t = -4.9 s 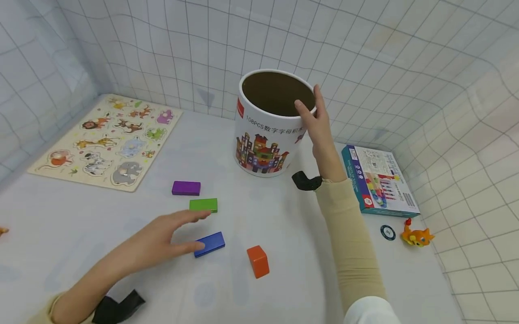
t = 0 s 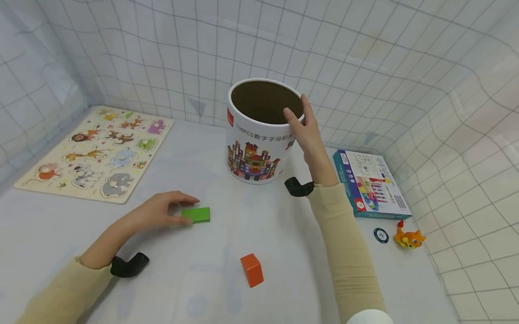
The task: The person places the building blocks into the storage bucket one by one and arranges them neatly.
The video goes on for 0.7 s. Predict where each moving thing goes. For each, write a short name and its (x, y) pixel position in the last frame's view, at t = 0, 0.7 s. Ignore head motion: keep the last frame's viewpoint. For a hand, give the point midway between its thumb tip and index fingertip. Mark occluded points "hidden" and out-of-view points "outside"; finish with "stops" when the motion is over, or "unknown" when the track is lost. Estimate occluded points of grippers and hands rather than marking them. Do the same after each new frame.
green rectangular block: (196, 215) (226, 126)
left hand: (188, 211) (214, 124)

